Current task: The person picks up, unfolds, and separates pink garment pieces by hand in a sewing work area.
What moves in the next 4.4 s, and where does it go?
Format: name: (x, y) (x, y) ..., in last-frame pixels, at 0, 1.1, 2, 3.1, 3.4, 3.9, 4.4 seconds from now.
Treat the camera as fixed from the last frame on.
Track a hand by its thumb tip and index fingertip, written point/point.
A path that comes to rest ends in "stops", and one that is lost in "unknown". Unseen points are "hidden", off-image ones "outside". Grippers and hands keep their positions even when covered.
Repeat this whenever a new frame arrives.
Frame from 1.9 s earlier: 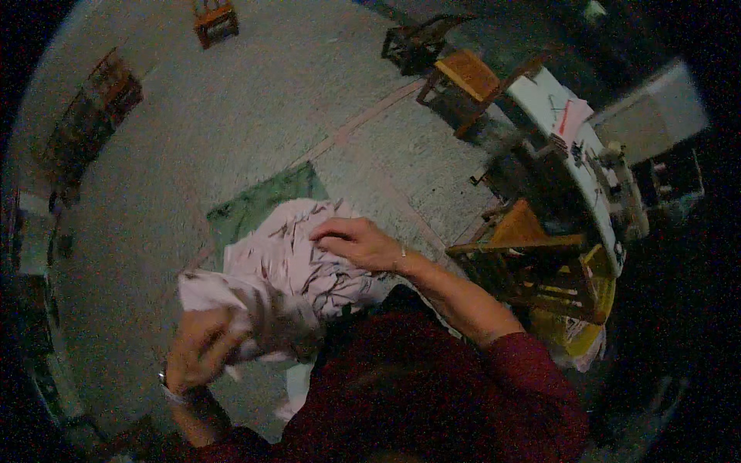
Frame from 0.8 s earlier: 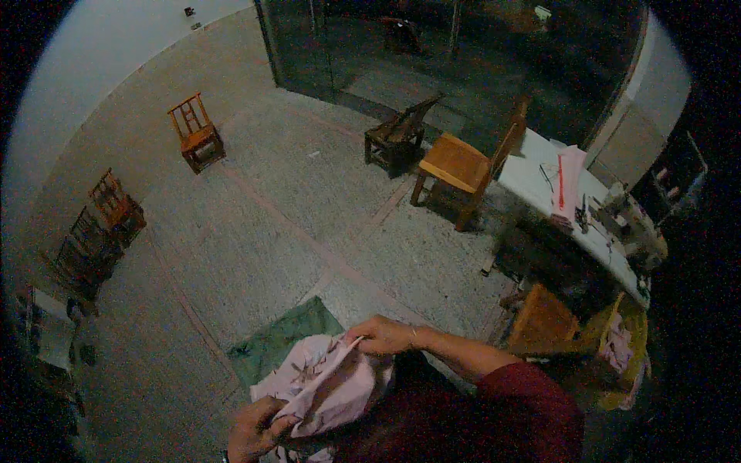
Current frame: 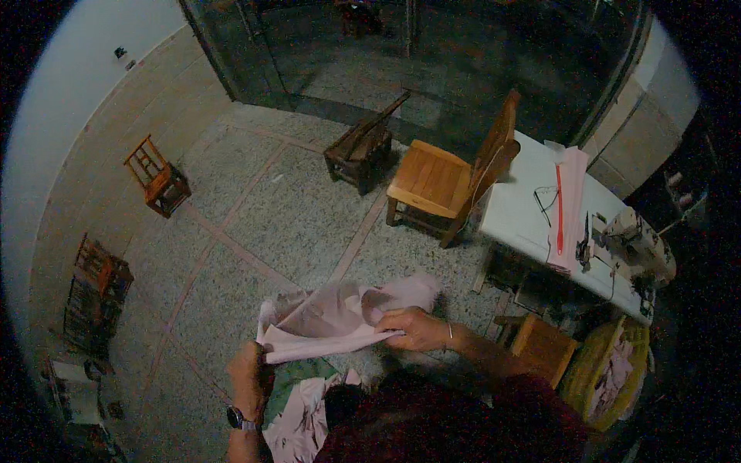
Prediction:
pink garment piece: (333, 322) (282, 196) (257, 154) (283, 199) (254, 208) (244, 223) (263, 178)
left hand: (265, 364)/(260, 356) (271, 211)/(265, 204) (247, 162)/(241, 151) (271, 197)/(260, 208) (230, 210)/(217, 218) (190, 211)/(185, 224) (202, 168)/(201, 183)
right hand: (390, 341)/(378, 331) (292, 202)/(282, 184) (283, 147)/(276, 150) (291, 190)/(291, 193) (294, 219)/(292, 219) (308, 217)/(308, 216) (338, 136)/(341, 136)

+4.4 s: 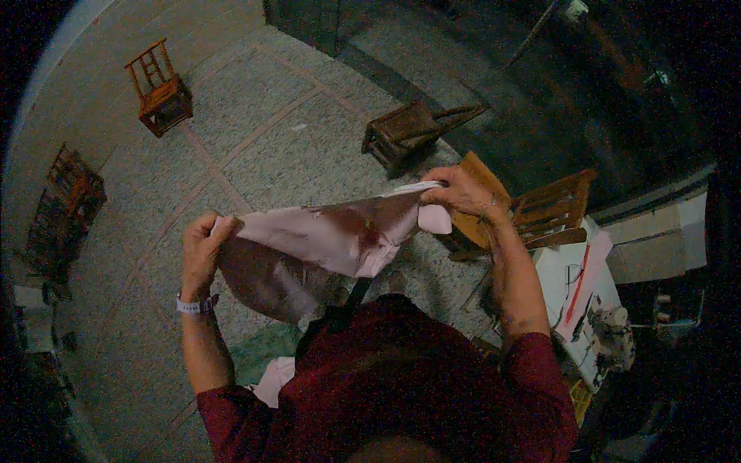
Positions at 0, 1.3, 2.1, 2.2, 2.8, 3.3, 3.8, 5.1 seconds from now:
pink garment piece: (324, 245) (386, 289) (367, 254) (369, 240) (371, 233) (354, 235) (350, 259) (262, 276)
left hand: (232, 216)/(230, 234) (369, 272)/(368, 268) (351, 225)/(356, 240) (349, 210)/(357, 225) (339, 252)/(348, 236) (325, 241)/(332, 228) (327, 274)/(336, 253) (200, 245)/(206, 251)
right hand: (424, 198)/(423, 192) (385, 260)/(382, 266) (382, 239)/(377, 219) (384, 251)/(382, 202) (407, 223)/(398, 201) (398, 241)/(392, 228) (375, 261)/(369, 235) (264, 238)/(263, 231)

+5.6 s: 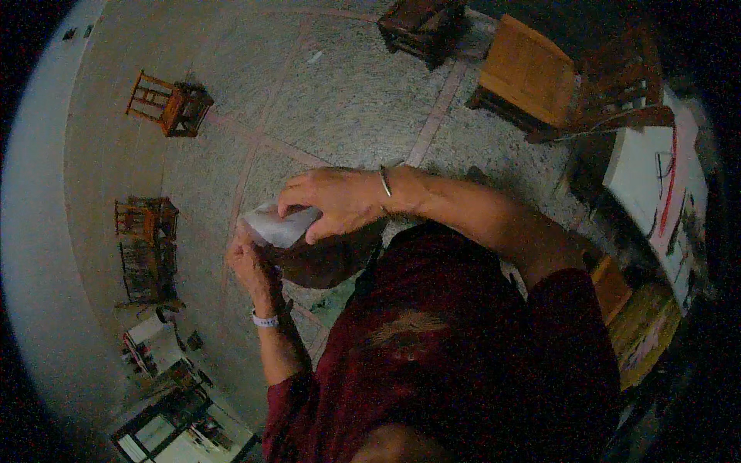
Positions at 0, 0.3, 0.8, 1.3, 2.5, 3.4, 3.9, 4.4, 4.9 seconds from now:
pink garment piece: (307, 247) (301, 236) (314, 204) (343, 152) (516, 60) hidden (657, 238) (617, 259) (595, 240)
left hand: (242, 224)/(262, 228) (244, 210)/(273, 206) (249, 186)/(281, 175) (317, 188)/(318, 179) (295, 165)/(294, 175) (370, 234)/(372, 199) (360, 149)/(360, 148) (338, 130)/(365, 147) (325, 130)/(352, 140)
right hand: (311, 239)/(285, 218) (322, 238)/(289, 205) (306, 163)/(302, 158) (325, 64)/(345, 75) unknown

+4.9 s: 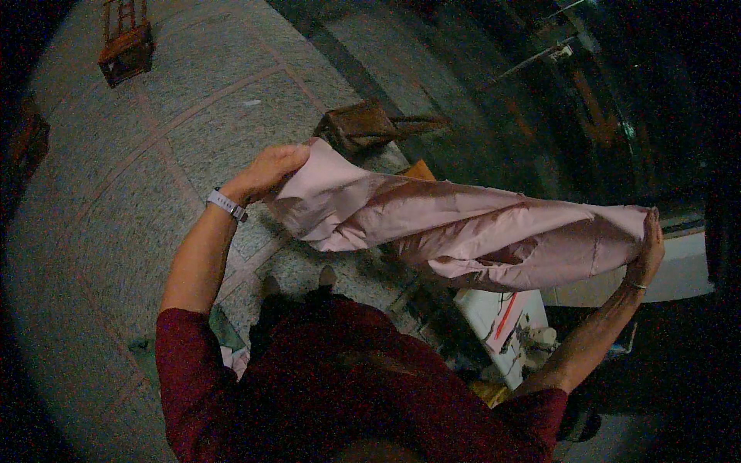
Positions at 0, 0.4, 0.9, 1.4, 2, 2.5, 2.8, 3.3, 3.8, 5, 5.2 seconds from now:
pink garment piece: (452, 229) (446, 218) (428, 187) (438, 184) (430, 194) (434, 208) (433, 213) (434, 207) (433, 210) (438, 191) (447, 197)
left hand: (308, 153)/(311, 169) (304, 137)/(307, 153) (276, 73)/(284, 94) (286, 72)/(292, 89) (276, 85)/(284, 98) (310, 110)/(303, 118) (310, 171)/(309, 165) (334, 142)/(332, 146) (325, 136)/(331, 142) (360, 95)/(352, 95) (361, 107)/(348, 117)
right hand: (652, 215)/(653, 208) (643, 204)/(645, 195) (632, 180)/(628, 174) (601, 184)/(595, 181) (582, 185)/(576, 188) (561, 182)/(557, 185) (557, 177)/(552, 184) (558, 191)/(552, 193) (556, 193)/(550, 199) (574, 209)/(568, 197) (570, 205)/(566, 196)

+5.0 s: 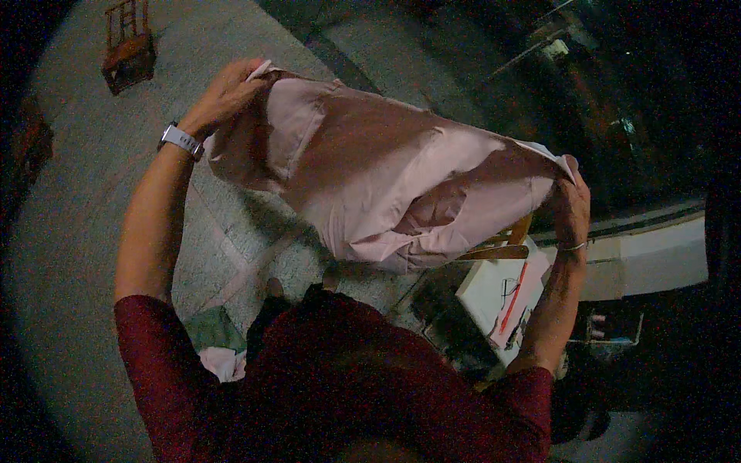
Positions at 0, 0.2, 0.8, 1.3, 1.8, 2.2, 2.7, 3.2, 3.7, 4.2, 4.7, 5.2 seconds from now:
pink garment piece: (382, 174) (397, 179) (414, 199) (382, 256) (426, 267) (455, 254) (493, 199) (502, 207) (471, 229) (486, 226) (488, 233) (491, 232)
left hand: (270, 76)/(266, 79) (276, 90)/(267, 105) (293, 124)/(284, 131) (267, 134)/(267, 131) (354, 144)/(350, 140) (397, 138)/(397, 133) (494, 119)/(494, 116) (533, 167)/(543, 162) (479, 149)/(476, 144) (463, 221)/(460, 211) (461, 210)/(458, 216) (459, 209)/(456, 214)
right hand: (564, 174)/(554, 158) (558, 169)/(551, 158) (540, 196)/(534, 188) (457, 268)/(454, 265) (496, 301)/(492, 295) (514, 297)/(511, 290) (532, 272)/(530, 270) (528, 298)/(523, 304) (521, 307)/(518, 313) (523, 289)/(519, 293) (519, 287)/(514, 286) (524, 281)/(516, 280)

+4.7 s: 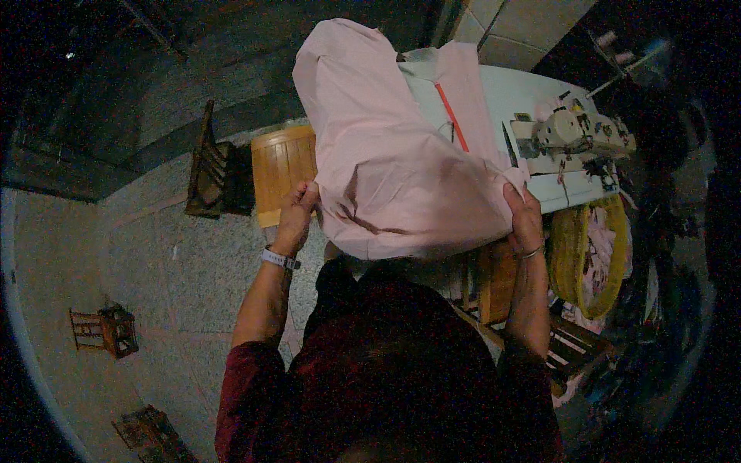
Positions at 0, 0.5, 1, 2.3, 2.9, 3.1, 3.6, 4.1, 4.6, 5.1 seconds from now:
pink garment piece: (388, 162) (387, 161) (388, 167) (393, 182) (395, 178) (395, 175) (390, 164) stops
left hand: (315, 184)/(322, 191) (310, 186)/(315, 193) (323, 205)/(320, 206) (374, 280)/(376, 270) (368, 285)/(370, 270) (364, 284)/(367, 270) (355, 279)/(362, 261) (338, 261)/(339, 250) (324, 245)/(321, 234) (335, 235)/(324, 224)
right hand: (509, 188)/(503, 184) (507, 180)/(498, 177) (503, 185)/(491, 182) (499, 206)/(483, 196) (503, 201)/(488, 191) (507, 199)/(489, 190) (509, 180)/(490, 180) (506, 183)/(491, 178) (494, 188)/(485, 190) (526, 176)/(506, 166)

